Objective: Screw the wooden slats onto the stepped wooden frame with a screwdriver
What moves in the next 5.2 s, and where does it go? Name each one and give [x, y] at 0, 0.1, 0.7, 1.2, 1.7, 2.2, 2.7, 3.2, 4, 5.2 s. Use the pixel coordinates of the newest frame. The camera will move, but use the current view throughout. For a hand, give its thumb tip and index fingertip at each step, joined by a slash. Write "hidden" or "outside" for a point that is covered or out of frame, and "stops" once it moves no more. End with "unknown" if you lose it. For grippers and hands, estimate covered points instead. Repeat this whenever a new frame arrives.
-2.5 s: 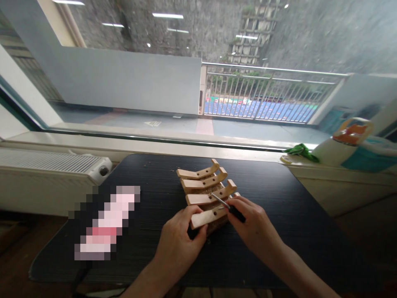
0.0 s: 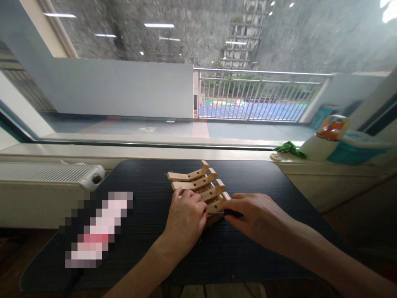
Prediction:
black-handled screwdriver: [228, 212] [226, 210] [216, 208] [211, 204] [208, 201] [210, 198] [208, 200] [209, 201] [209, 200] [208, 176]
curved wooden slat: [213, 206] [213, 206] [210, 206] [210, 211] hidden hidden hidden hidden hidden [203, 197]
left hand: [205, 209]/[207, 214] [205, 209]/[207, 214] [204, 210]/[206, 215] [208, 209]/[206, 214] [206, 210]/[207, 214] [208, 211]/[206, 215] [205, 211]/[205, 213] [206, 212]/[207, 214] [205, 211]/[206, 213] [198, 206]/[195, 193]
right hand: [231, 215]/[227, 220] [229, 213]/[223, 215] [221, 208]/[218, 216] [214, 205]/[209, 206] [211, 198]/[212, 203] [212, 199]/[213, 203] [211, 198]/[211, 203] [212, 199]/[211, 201] [213, 200]/[210, 199] [203, 175]/[206, 175]

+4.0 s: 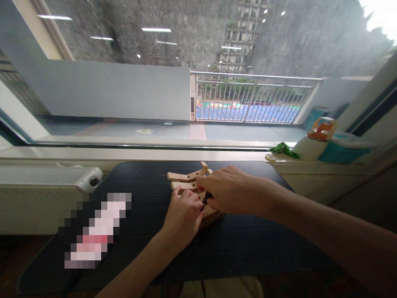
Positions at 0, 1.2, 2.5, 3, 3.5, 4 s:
black-handled screwdriver: [207, 198] [205, 176] [206, 179] stops
left hand: [203, 209]/[204, 211] [196, 205]/[193, 193] [197, 202]/[196, 196] stops
right hand: [211, 197]/[207, 197] [201, 175]/[204, 175] [204, 178]/[204, 178] [204, 178]/[202, 174] [207, 180]/[207, 180] [207, 179]/[207, 179]

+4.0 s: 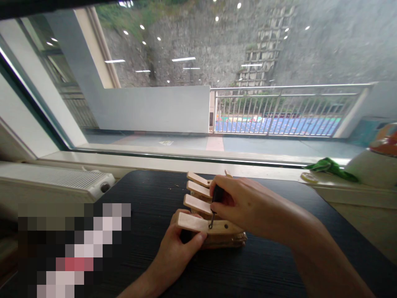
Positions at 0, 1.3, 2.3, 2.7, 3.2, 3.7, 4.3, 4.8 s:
right hand: [215, 203]/[217, 203] [215, 201]/[216, 200] [216, 200]/[220, 202] [222, 203]/[220, 204] [225, 202]/[216, 198] [220, 203]/[216, 200] [223, 201]/[217, 199] [226, 204]/[215, 196]

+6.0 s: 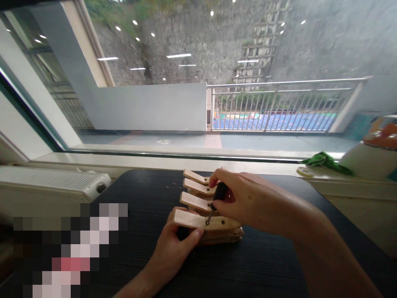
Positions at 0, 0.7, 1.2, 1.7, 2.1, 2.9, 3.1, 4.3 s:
right hand: [217, 199]/[212, 193] [218, 200]/[216, 201] [221, 200]/[214, 199] [218, 203]/[212, 196] [214, 201]/[217, 205] [217, 201]/[214, 202] [214, 199]/[218, 201] [217, 202]/[217, 200]

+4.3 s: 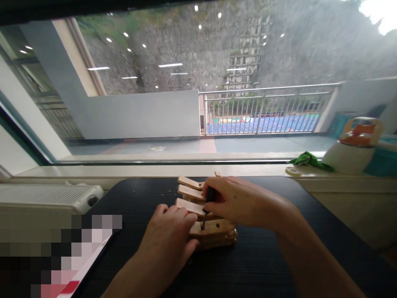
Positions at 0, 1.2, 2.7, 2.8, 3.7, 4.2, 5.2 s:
right hand: [210, 206]/[209, 204] [208, 207]/[203, 205] [209, 208]/[205, 205] [214, 209]/[205, 207] [206, 205]/[208, 206] [208, 206]/[209, 209] [218, 209]/[209, 208]

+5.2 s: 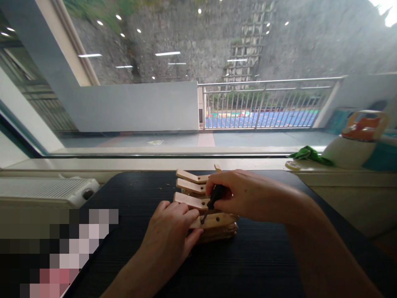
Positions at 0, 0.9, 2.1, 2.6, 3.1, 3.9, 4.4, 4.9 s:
black-handled screwdriver: [213, 199] [201, 202] [208, 199] [208, 198] [210, 198] stops
right hand: [220, 203]/[210, 202] [201, 206]/[199, 208] [206, 205]/[204, 201] [205, 202]/[204, 200] [206, 202]/[209, 203] [217, 204]/[207, 199] [209, 201]/[207, 201] [213, 200]/[210, 201]

